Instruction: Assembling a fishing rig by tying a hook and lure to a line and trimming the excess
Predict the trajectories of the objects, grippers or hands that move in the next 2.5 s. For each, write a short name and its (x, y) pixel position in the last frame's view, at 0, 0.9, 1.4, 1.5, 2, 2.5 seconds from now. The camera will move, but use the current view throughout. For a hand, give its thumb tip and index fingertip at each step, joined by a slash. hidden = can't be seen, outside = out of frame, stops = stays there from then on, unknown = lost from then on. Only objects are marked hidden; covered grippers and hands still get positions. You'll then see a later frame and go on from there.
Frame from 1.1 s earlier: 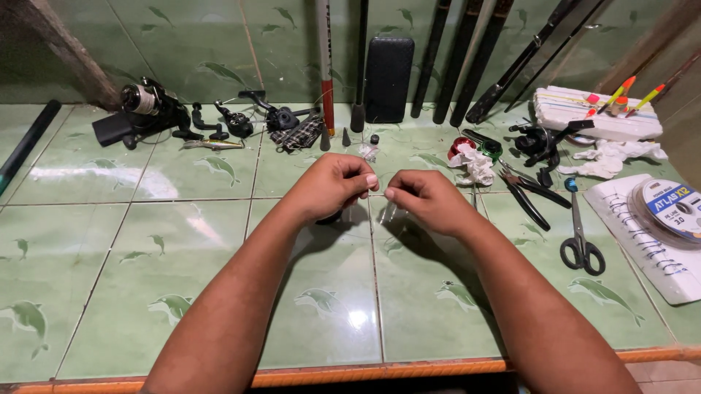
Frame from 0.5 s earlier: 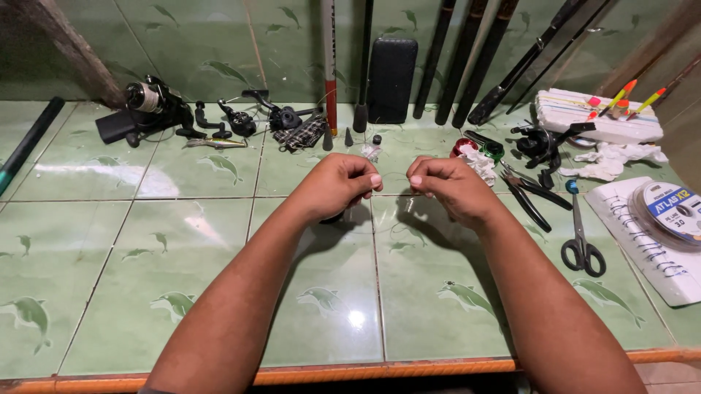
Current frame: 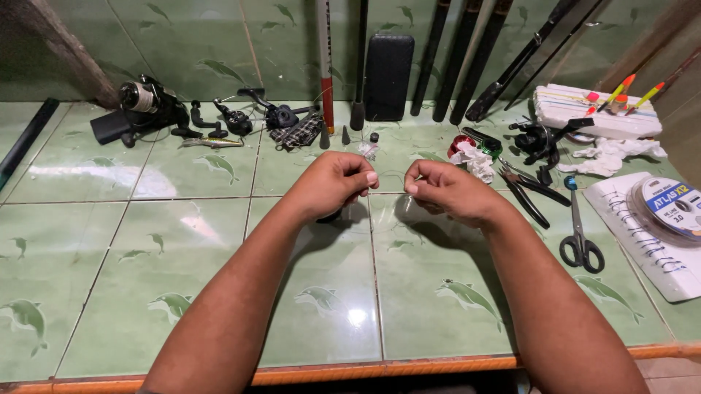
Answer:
right hand: (409, 189)/(411, 188) (402, 194)/(403, 192) (409, 173)/(411, 176) (409, 172)/(410, 176) (408, 196)/(401, 188) (406, 207)/(398, 194)

